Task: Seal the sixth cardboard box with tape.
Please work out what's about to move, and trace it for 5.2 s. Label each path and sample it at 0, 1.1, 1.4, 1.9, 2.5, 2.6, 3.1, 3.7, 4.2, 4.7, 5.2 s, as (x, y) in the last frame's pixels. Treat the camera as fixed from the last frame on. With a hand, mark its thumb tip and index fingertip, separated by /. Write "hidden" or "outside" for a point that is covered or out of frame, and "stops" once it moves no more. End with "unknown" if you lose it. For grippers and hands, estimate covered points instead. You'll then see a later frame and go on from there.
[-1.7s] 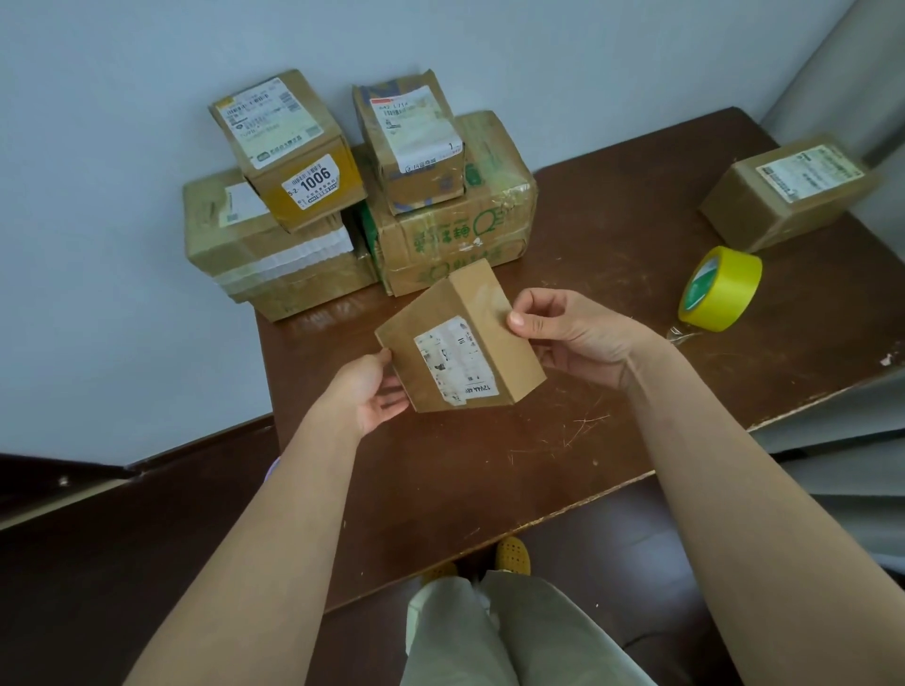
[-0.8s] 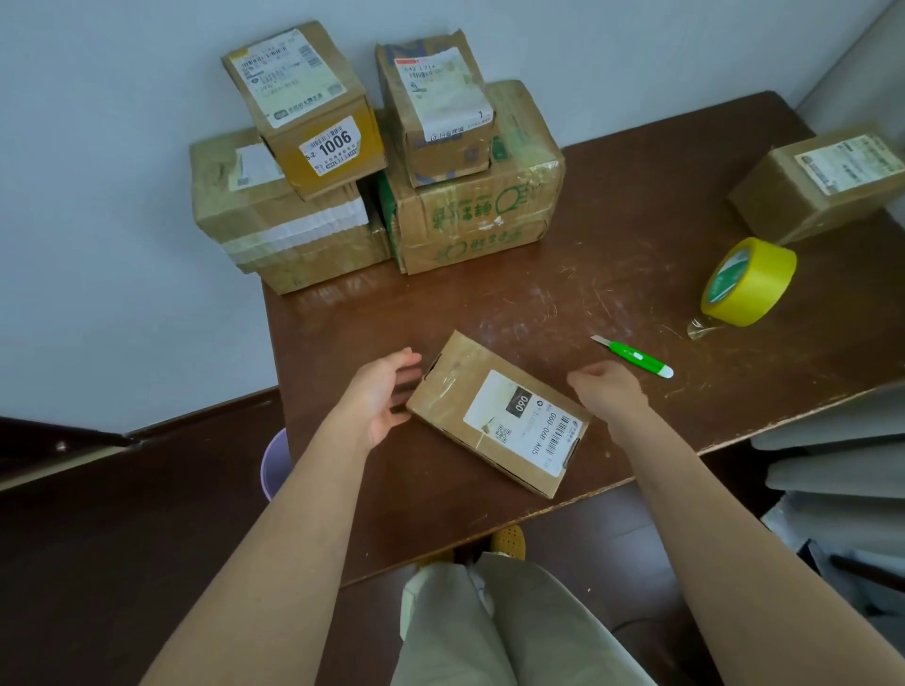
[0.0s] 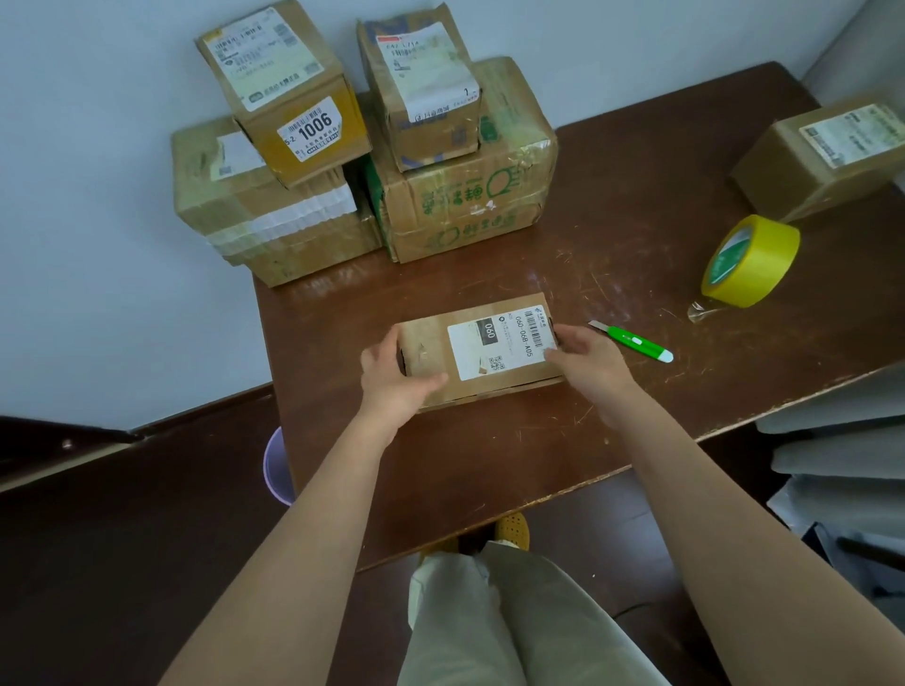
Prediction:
yellow roll of packing tape: (751, 262) (751, 262) (751, 262) (751, 262) (751, 262) (751, 262) (751, 262) (751, 262) (751, 258) (767, 246) (825, 206)
left hand: (447, 373)/(395, 326) (483, 379)/(456, 309) (486, 370)/(457, 309) (498, 356)/(486, 323) (483, 349)/(485, 356) (483, 348)/(484, 358) (462, 320)/(471, 329) (494, 354)/(480, 321) (633, 329)/(637, 327) (698, 304)/(694, 286) (714, 291)/(712, 290)
right hand: (547, 352)/(551, 326) (519, 365)/(508, 306) (507, 368)/(507, 304) (508, 367)/(507, 305) (509, 368)/(506, 306) (510, 367)/(506, 305) (593, 349)/(589, 317) (748, 327)/(748, 310) (739, 277)/(752, 265) (749, 255)/(761, 251) (809, 206)/(817, 199)

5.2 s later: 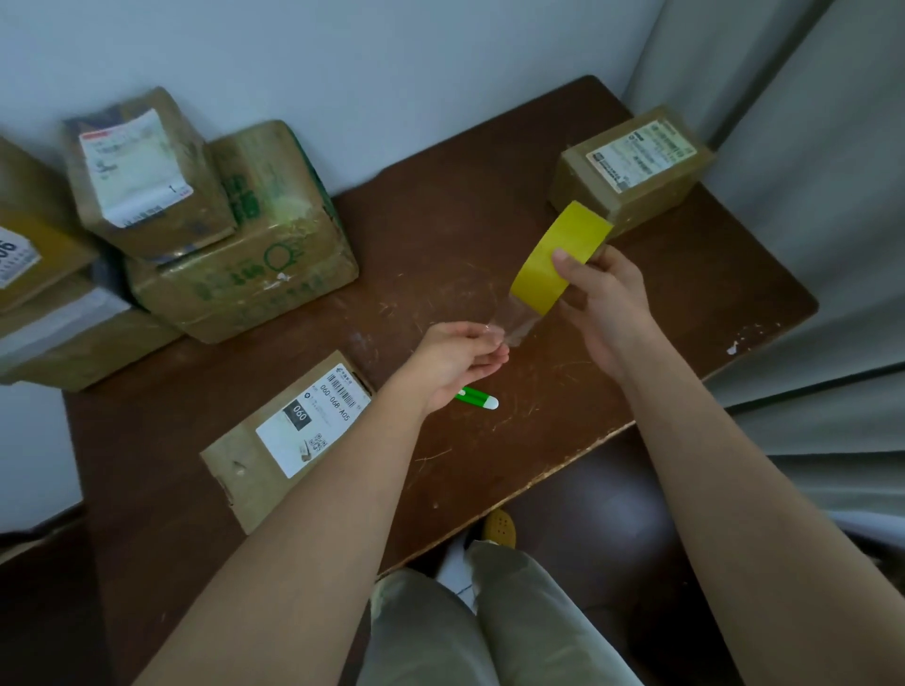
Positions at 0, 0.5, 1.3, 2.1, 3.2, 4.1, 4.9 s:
small flat cardboard box with white labels: (290, 438) (290, 438) (290, 438) (281, 446) (275, 426) (297, 454) (297, 454)
yellow roll of packing tape: (560, 257) (416, 304) (305, 338) (380, 403) (321, 374) (332, 375) (346, 389)
left hand: (500, 343)/(503, 339) (356, 353)/(349, 365) (242, 407)/(215, 411) (258, 386)/(261, 403) (257, 421)/(275, 409) (259, 415)/(259, 426) (246, 370)/(237, 386)
right hand: (550, 257)/(556, 250) (412, 302)/(408, 288) (275, 340)/(286, 331) (351, 384)/(345, 391) (300, 382)/(289, 381) (301, 378)/(301, 380) (364, 362)/(319, 376)

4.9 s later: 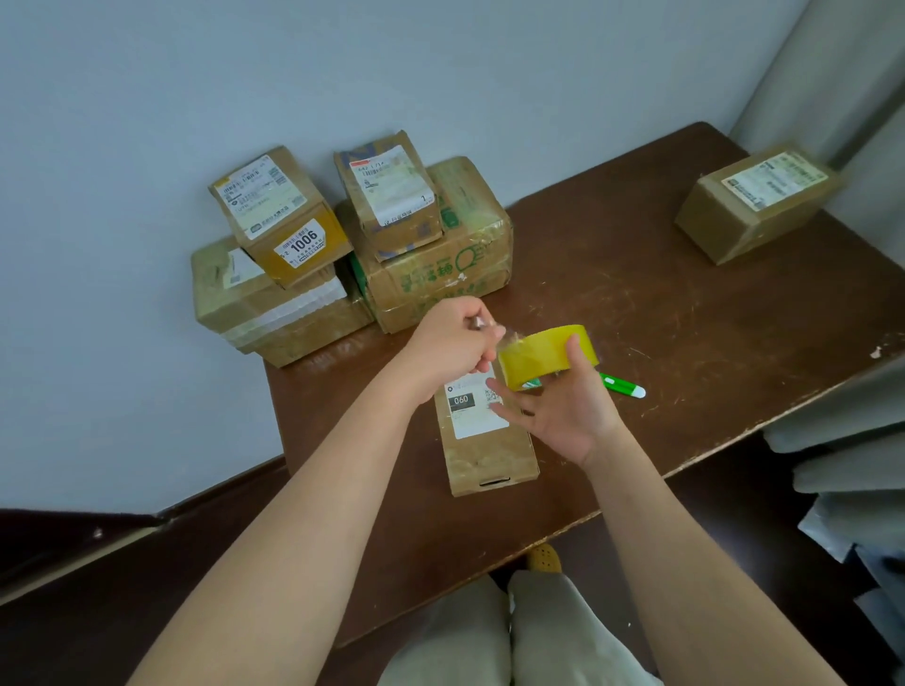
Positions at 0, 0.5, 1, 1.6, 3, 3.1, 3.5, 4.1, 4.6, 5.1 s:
yellow roll of packing tape: (547, 356) (607, 355) (557, 355) (559, 369) (566, 359) (572, 360) (542, 365) (537, 376) stops
left hand: (496, 326)/(492, 337) (505, 335)/(499, 345) (467, 333)/(468, 343) (463, 358)/(464, 367) (472, 335)/(461, 363) (454, 349)/(445, 376) (424, 388)/(421, 409) (415, 398)/(417, 416) (410, 404)/(417, 421) (415, 408)/(421, 423)
right hand: (567, 334)/(515, 349) (545, 343)/(584, 340) (482, 385)/(529, 363) (496, 399)/(557, 364) (559, 351)/(546, 332) (549, 354)/(540, 337) (485, 372)/(494, 381) (484, 381)/(498, 380) (477, 384)/(493, 383) (477, 386)/(489, 403)

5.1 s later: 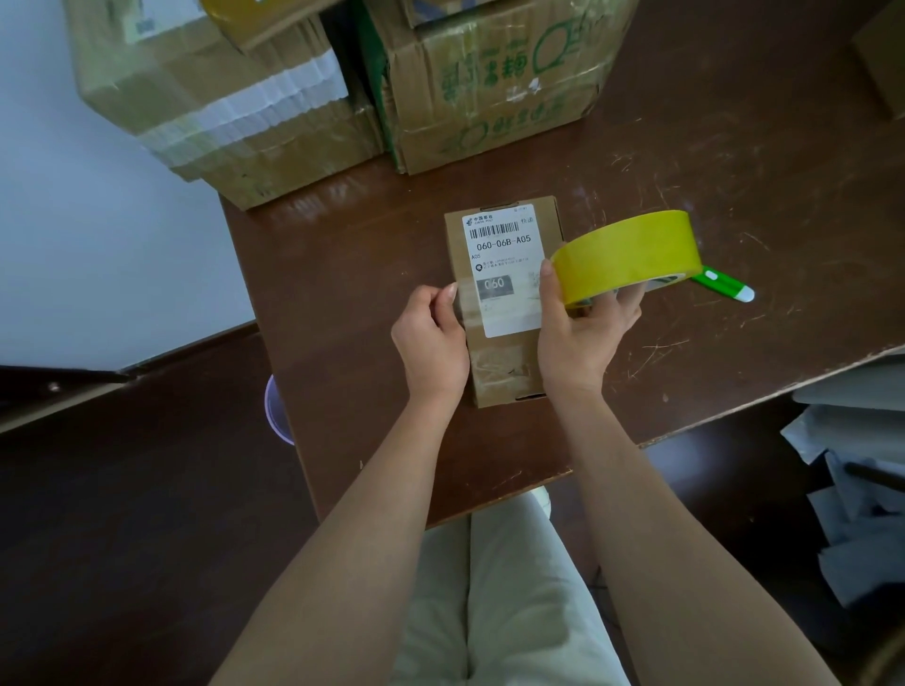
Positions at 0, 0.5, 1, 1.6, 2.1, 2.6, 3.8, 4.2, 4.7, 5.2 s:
yellow roll of packing tape: (625, 257) (623, 256) (622, 260) (621, 250) (640, 256) (637, 255) (690, 257) (681, 261) (660, 278) (655, 281)
left hand: (444, 288)/(453, 309) (448, 289)/(453, 309) (426, 289)/(424, 274) (496, 265)/(478, 230) (501, 267)/(475, 229) (500, 270)/(477, 232) (489, 270)/(480, 230) (492, 267)/(481, 230) (496, 277)/(474, 233) (565, 241)/(522, 196)
right hand: (542, 265)/(549, 290) (543, 264)/(550, 283) (541, 266)/(549, 285) (552, 242)/(589, 263) (582, 237)/(687, 193) (576, 246)/(629, 316) (593, 261)/(700, 194) (588, 265)/(686, 200) (580, 273)/(656, 219) (584, 276)/(601, 258)

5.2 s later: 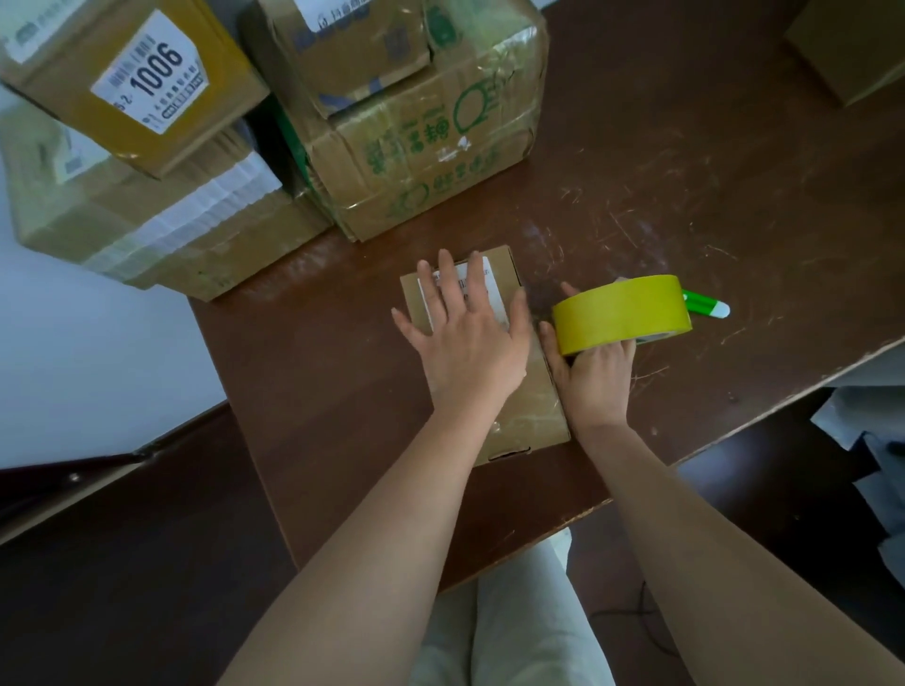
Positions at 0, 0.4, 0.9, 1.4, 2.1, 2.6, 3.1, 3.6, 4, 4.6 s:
small flat cardboard box with white labels: (488, 356) (481, 353) (456, 373) (451, 366) (447, 372) (453, 381) (506, 354) (503, 384) stops
yellow roll of packing tape: (621, 314) (622, 307) (514, 292) (546, 291) (513, 315) (524, 318) (526, 333) (627, 230) (623, 247) (611, 254)
left hand: (521, 289)/(473, 248) (526, 283)/(473, 245) (465, 251)/(413, 253) (433, 277)/(388, 269) (425, 259)/(375, 260) (430, 292)/(363, 254) (451, 328)/(426, 314) (444, 349)/(424, 323) stops
right hand: (547, 319)/(565, 295) (546, 312)/(571, 263) (427, 329)/(443, 227) (468, 298)/(536, 214) (453, 329)/(470, 346) (466, 327)/(482, 339) (459, 365)/(519, 271) (543, 277)/(580, 210) (546, 289)/(562, 241) (538, 298)/(568, 302)

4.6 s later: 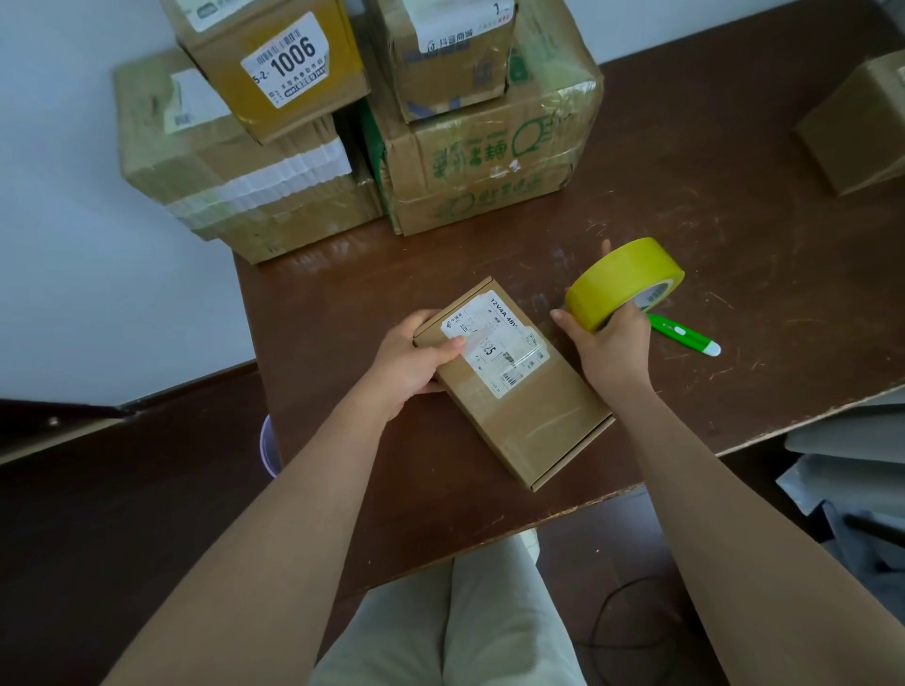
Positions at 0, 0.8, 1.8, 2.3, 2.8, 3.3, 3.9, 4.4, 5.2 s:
small flat cardboard box with white labels: (515, 382) (511, 384) (520, 377) (501, 376) (496, 382) (500, 399) (529, 352) (537, 336) (542, 341)
yellow roll of packing tape: (625, 283) (616, 298) (594, 280) (588, 316) (558, 338) (563, 341) (545, 329) (548, 331) (551, 301)
left hand: (466, 338)/(453, 313) (528, 301)/(473, 275) (509, 239)/(489, 260) (483, 274)/(482, 283) (473, 277)/(476, 283) (483, 286)/(455, 263) (470, 328)/(446, 315) (475, 343)/(499, 312) (538, 355)/(536, 312)
right hand: (554, 311)/(580, 319) (545, 317)/(574, 271) (546, 275)/(590, 213) (544, 287)/(592, 253) (512, 311)/(527, 290) (559, 299)/(528, 328) (493, 336)/(493, 319) (501, 357)/(496, 341) (658, 297)/(645, 296)

